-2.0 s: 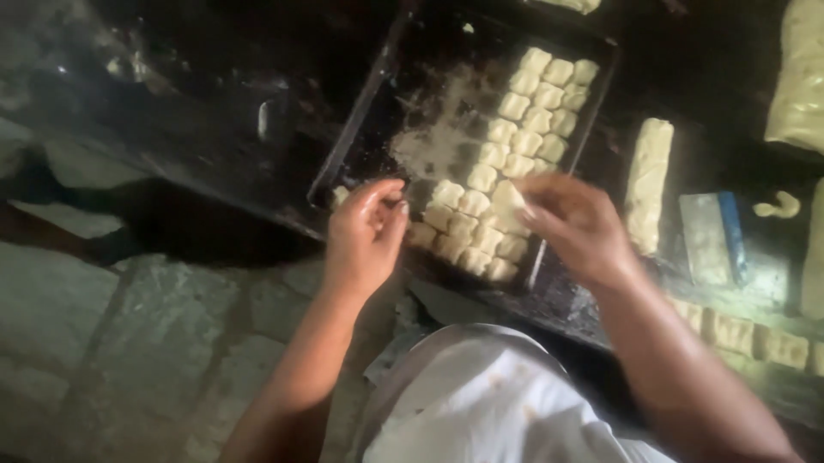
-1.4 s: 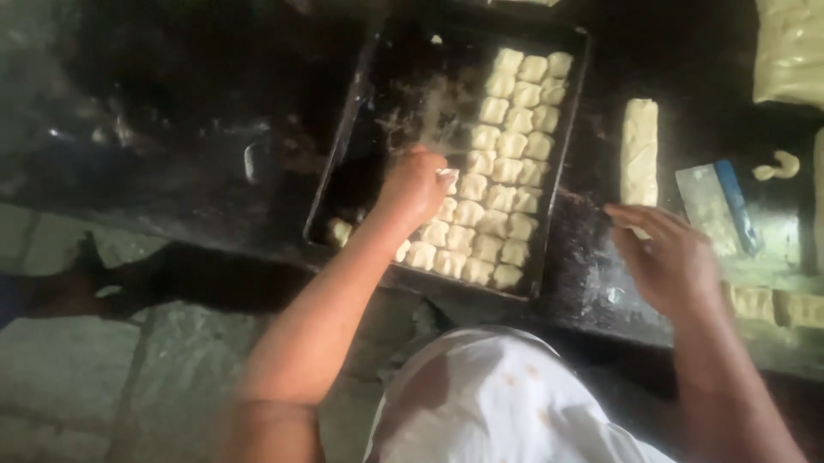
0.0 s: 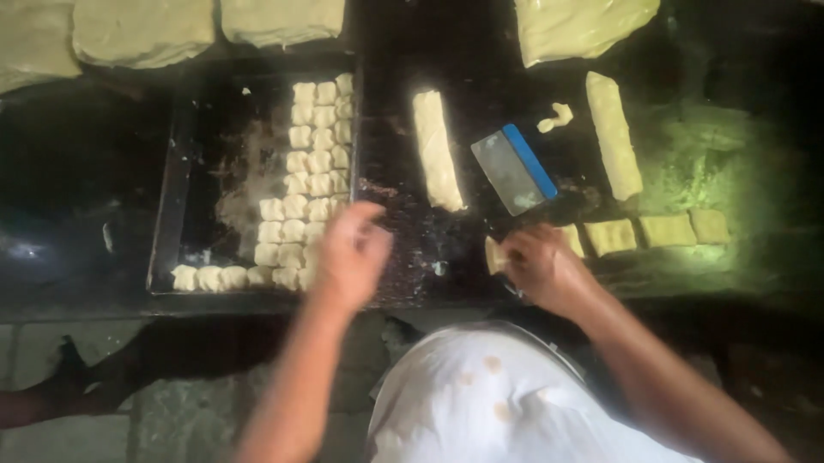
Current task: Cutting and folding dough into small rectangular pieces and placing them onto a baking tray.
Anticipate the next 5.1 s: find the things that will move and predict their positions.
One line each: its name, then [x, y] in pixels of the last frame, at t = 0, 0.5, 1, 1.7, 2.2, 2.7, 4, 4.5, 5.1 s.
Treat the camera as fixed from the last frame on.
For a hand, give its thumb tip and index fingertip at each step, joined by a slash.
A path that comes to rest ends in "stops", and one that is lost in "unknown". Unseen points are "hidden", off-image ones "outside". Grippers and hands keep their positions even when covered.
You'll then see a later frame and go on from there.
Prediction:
small dough piece: [497, 255] [469, 278] [458, 260] [323, 275] [249, 190] [262, 194] stops
small dough piece: [570, 240] [570, 240] [570, 240] [570, 240] hidden hidden [465, 259] [475, 265] [374, 252]
left hand: [383, 237]/[374, 210] [455, 264]/[468, 258] [450, 287]/[436, 254] [327, 281]/[313, 253] [220, 230]/[205, 212] [257, 190]/[257, 185] [470, 261]/[473, 252] [458, 269]/[462, 255] [349, 263]/[352, 260]
right hand: [509, 268]/[507, 256] [478, 302]/[473, 274] [464, 255]/[460, 249] [331, 280]/[306, 260] [252, 184]/[253, 173] [429, 192]/[423, 177] [492, 279]/[495, 267] [469, 259]/[473, 243] [353, 258]/[341, 242]

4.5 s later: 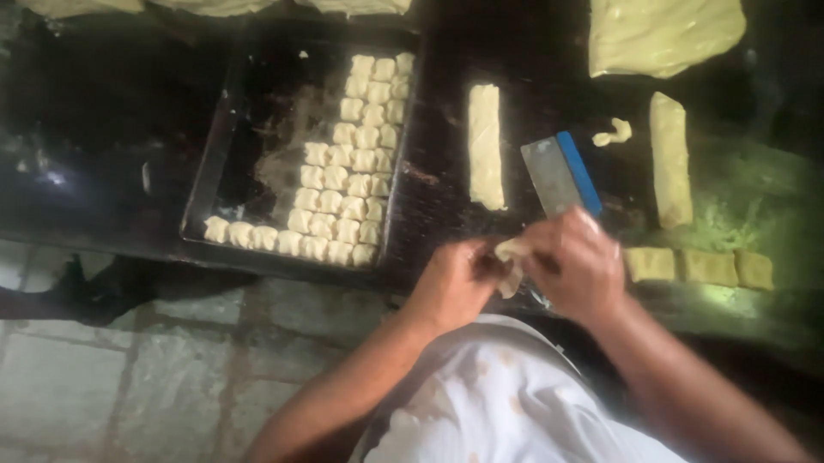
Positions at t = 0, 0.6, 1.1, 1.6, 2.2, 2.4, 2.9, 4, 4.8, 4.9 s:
small dough piece: [510, 264] [408, 233] [319, 130] [313, 142] [311, 135] stops
small dough piece: [650, 264] [650, 264] [650, 264] [650, 264] [626, 262] [612, 259] [533, 260] [383, 238] [395, 218] [413, 213]
curled dough scrap: [614, 132] [614, 132] [614, 132] [614, 132] [614, 132] [614, 132] [614, 132] [614, 132] [580, 115] [495, 162]
left hand: [501, 264]/[507, 251] [391, 239]/[392, 237] [254, 175]/[245, 160] [300, 129]/[305, 126] [331, 118]/[328, 116] [460, 208]/[461, 196] [525, 253]/[538, 257] [390, 246]/[397, 242] [404, 223]/[406, 199] [423, 221]/[421, 198]
right hand: [513, 256]/[521, 240] [396, 235]/[387, 217] [306, 119]/[311, 116] [457, 172]/[454, 158] [647, 250]/[653, 237] [630, 269]/[627, 262] [535, 287]/[548, 262] [397, 240]/[390, 226] [570, 129]/[580, 127] [503, 200]/[492, 190]

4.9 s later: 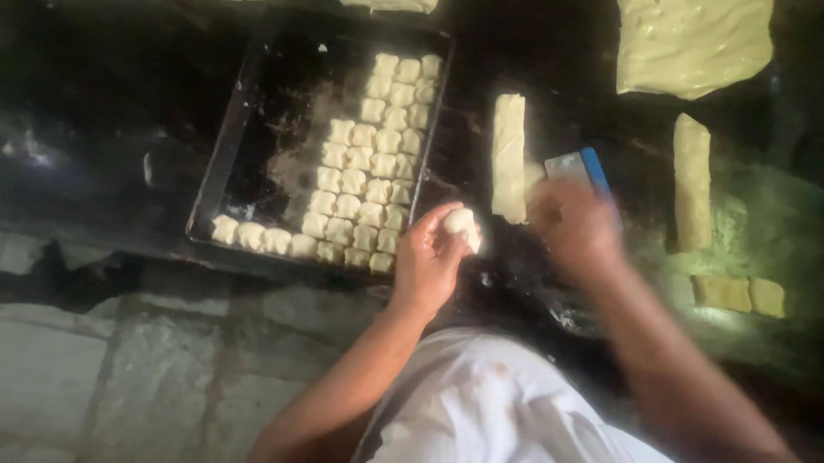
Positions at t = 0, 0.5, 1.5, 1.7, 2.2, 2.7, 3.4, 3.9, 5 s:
small dough piece: [462, 228] [482, 236] [334, 174] [315, 91] [347, 103] [344, 104] [354, 98] stops
small dough piece: [722, 292] [722, 292] hidden hidden hidden hidden [733, 284] [586, 275] [509, 260]
curled dough scrap: [533, 176] [498, 254] [486, 244] stops
left hand: [468, 235]/[466, 210] [481, 241]/[484, 224] [321, 198]/[310, 166] [289, 169]/[283, 148] [349, 92]/[340, 94] [345, 89]/[345, 91] [508, 186]/[512, 162] [571, 265]/[584, 267] [512, 268]/[517, 252]
right hand: [543, 216]/[533, 206] [530, 289]/[522, 274] [362, 162]/[364, 157] [332, 83]/[337, 82] [462, 155]/[456, 139] [693, 269]/[687, 269] [749, 295]/[753, 283] [585, 304]/[603, 273] [529, 291]/[528, 289]

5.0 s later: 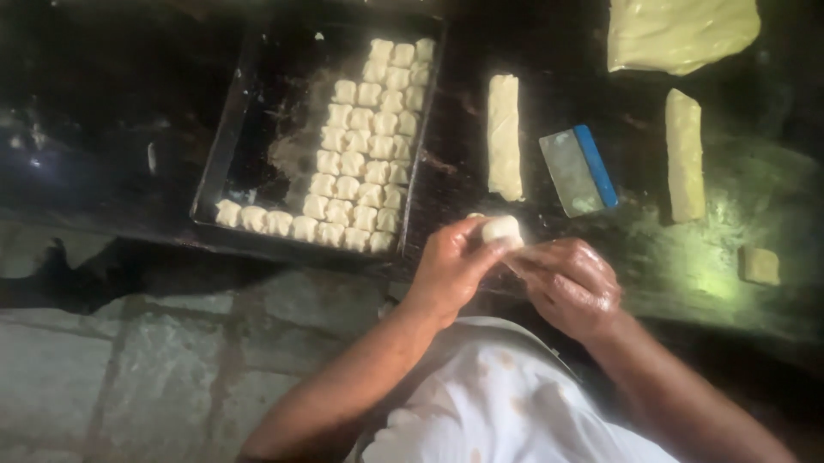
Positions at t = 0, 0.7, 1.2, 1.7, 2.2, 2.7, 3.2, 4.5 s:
small dough piece: [502, 233] [403, 197] [371, 158] [354, 75] [349, 68] [345, 61] stops
small dough piece: [760, 266] [760, 266] hidden hidden hidden [742, 267] [544, 238] [460, 213]
left hand: [506, 242]/[511, 228] [392, 204]/[400, 185] [355, 177]/[331, 140] [328, 83]/[332, 68] [346, 57]/[349, 62] [480, 160]/[482, 140] [535, 240]/[552, 229] [461, 222]/[465, 198]
right hand: [523, 264]/[521, 260] [428, 241]/[416, 211] [369, 147]/[375, 139] [398, 55]/[379, 35] [734, 218]/[732, 198] [749, 276]/[759, 263] [557, 255]/[562, 230] [505, 241]/[501, 222]

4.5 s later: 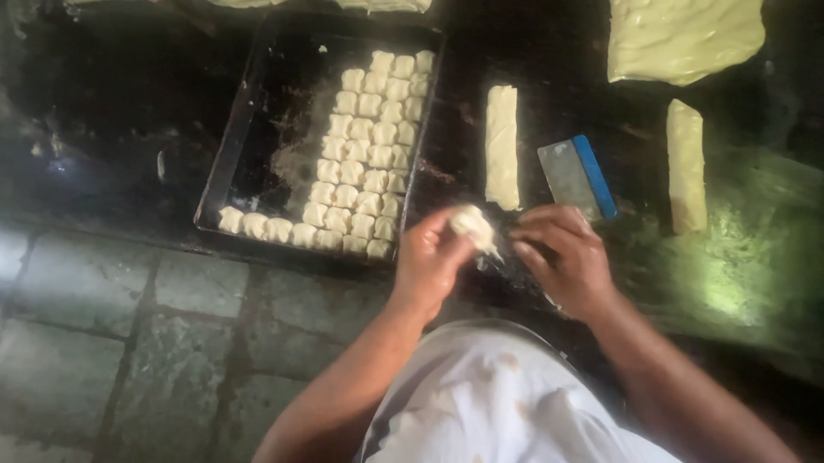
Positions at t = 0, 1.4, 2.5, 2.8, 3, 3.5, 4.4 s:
small dough piece: [471, 228] [453, 224] [342, 55] [343, 53] [339, 60] [373, 49] [373, 49]
long dough strip: [501, 147] [501, 147] [501, 147] [501, 147] [501, 147] [501, 147] [621, 282]
left hand: [472, 236]/[477, 213] [454, 232]/[456, 223] [255, 237]/[252, 225] [251, 240]/[247, 229] [255, 240]/[252, 228] [323, 234]/[322, 224] [556, 252]/[564, 239]
right hand: [515, 256]/[512, 236] [462, 223]/[446, 201] [356, 41]/[360, 37] [355, 36]/[355, 34] [348, 45]/[349, 47] [520, 72]/[523, 51] [710, 291]/[704, 287]

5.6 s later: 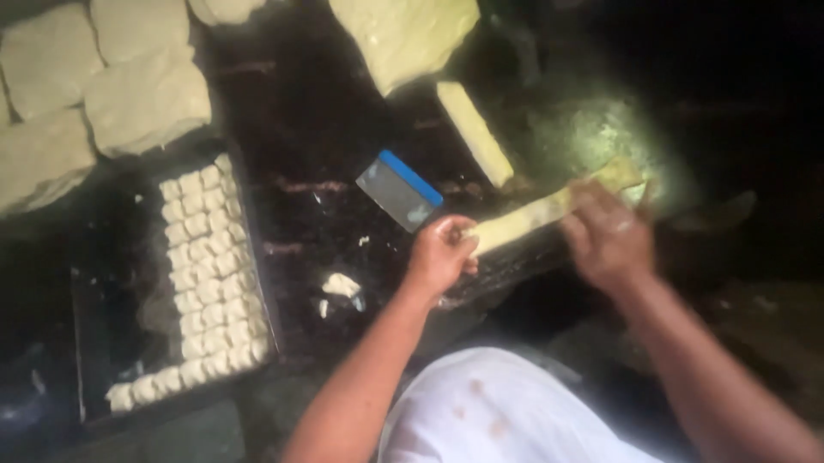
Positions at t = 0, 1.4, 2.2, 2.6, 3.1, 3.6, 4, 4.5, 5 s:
long dough strip: [547, 210] [472, 231] [455, 224] [455, 224] hidden hidden hidden hidden hidden
dough scraper with blue handle: [399, 190] [399, 190] [397, 169] [471, 246] [558, 206] [624, 172] [578, 113] [417, 164] [417, 164]
small dough piece: hidden hidden hidden [405, 263] [405, 263] [405, 263] [405, 263] [414, 277] [316, 280]
left hand: [473, 241]/[472, 228] [415, 269]/[408, 264] [405, 311]/[401, 291] [396, 302]/[392, 281] [389, 289]/[386, 277] [389, 285]/[381, 274] [399, 283]/[384, 266] [398, 282]/[386, 267] [315, 289]/[318, 274]
right hand: [561, 222]/[563, 196] [430, 299]/[427, 267] [392, 189]/[405, 124] [473, 240]/[479, 222] [562, 196]/[573, 185] [624, 158]/[641, 147] [568, 101]/[599, 78] [434, 242]/[419, 230] [355, 282]/[343, 271]

